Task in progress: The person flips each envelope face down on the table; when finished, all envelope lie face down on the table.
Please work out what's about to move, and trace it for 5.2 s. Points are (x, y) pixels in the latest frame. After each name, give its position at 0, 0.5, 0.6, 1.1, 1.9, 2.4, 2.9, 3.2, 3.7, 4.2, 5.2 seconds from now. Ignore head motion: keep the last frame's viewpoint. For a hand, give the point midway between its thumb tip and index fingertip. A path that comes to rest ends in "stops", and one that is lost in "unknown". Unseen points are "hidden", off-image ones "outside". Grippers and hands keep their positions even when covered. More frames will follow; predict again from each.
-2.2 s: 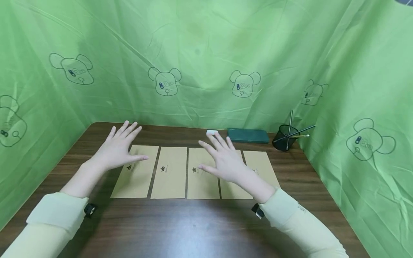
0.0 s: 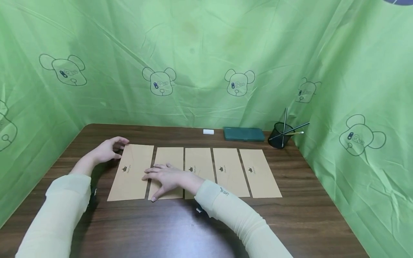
left hand: (121, 150) (124, 147) (124, 146) (123, 137) (124, 135) (126, 144) (131, 150) (133, 152) (136, 154) (142, 153) (156, 158)
right hand: (143, 191) (139, 184) (138, 182) (129, 165) (137, 172) (137, 179) (137, 186) (136, 189) (138, 190) (160, 184) (175, 188)

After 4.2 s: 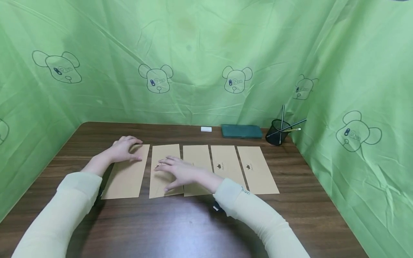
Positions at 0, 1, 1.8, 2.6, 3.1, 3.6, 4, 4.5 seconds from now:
brown paper envelope: (165, 173) (165, 173) (161, 168) (164, 166) stops
left hand: (140, 151) (153, 156) (152, 149) (154, 142) (159, 135) (163, 134) (160, 138) (155, 147)
right hand: (157, 182) (172, 186) (172, 186) (168, 172) (166, 163) (170, 169) (174, 168) (172, 173)

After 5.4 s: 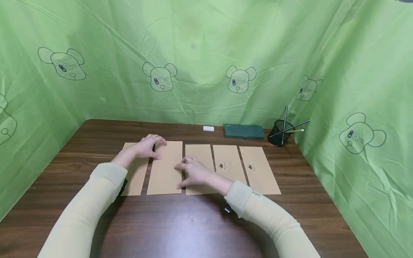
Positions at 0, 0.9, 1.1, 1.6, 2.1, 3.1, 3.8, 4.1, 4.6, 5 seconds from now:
brown paper envelope: (203, 159) (203, 159) (203, 159) (203, 159) (203, 159) (201, 168) (203, 168) (207, 165) stops
left hand: (162, 151) (161, 151) (165, 150) (184, 152) (186, 154) (186, 149) (187, 145) (190, 142) (194, 136) (198, 134)
right hand: (173, 179) (178, 178) (186, 176) (204, 178) (208, 182) unknown

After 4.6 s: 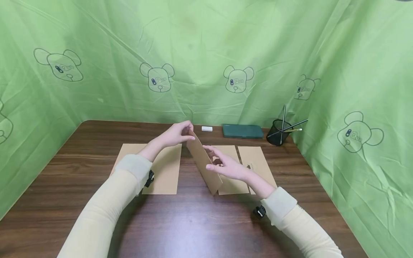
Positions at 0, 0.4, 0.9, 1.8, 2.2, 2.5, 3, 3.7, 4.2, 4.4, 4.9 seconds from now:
brown paper envelope: (205, 163) (205, 162) (206, 160) (200, 165) (197, 167) stops
left hand: (191, 136) (195, 134) (190, 140) (191, 147) (189, 151) (190, 152) (193, 149) (214, 151) (215, 154) stops
right hand: (204, 157) (207, 158) (212, 156) (207, 174) (204, 176) (204, 176) (207, 175) (234, 174) (241, 179) (241, 181) (241, 183)

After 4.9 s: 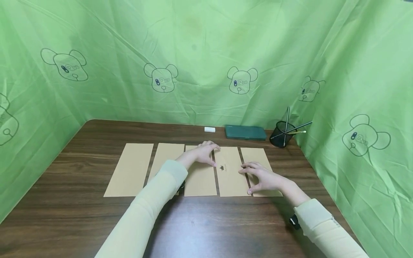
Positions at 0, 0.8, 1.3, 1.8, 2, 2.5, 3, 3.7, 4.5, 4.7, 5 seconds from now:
brown paper envelope: (232, 171) (231, 171) (234, 174) (238, 173) (238, 170) (240, 166) (244, 166) (240, 168) (233, 172) stops
left hand: (218, 158) (215, 153) (218, 151) (222, 148) (224, 145) (227, 138) (228, 140) (222, 151) (220, 160) stops
right hand: (243, 184) (242, 184) (240, 181) (237, 168) (236, 163) (240, 158) (250, 156) (248, 161) (240, 170) stops

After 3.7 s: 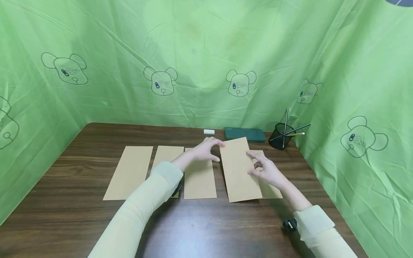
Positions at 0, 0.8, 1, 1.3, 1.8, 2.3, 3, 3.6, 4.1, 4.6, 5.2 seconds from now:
brown paper envelope: (239, 169) (232, 173) (232, 174) (232, 175) (231, 181) stops
brown paper envelope: (269, 189) (269, 189) (269, 189) (269, 189) (269, 189) (269, 189) (259, 173) stops
left hand: (221, 153) (220, 162) (219, 163) (220, 163) (237, 169) (244, 181) (243, 182) (243, 182) (247, 179) (251, 173) (251, 171)
right hand: (247, 163) (240, 172) (240, 172) (242, 170) (257, 160) (260, 159) (260, 157) (264, 156) (267, 155) (257, 153) (256, 152)

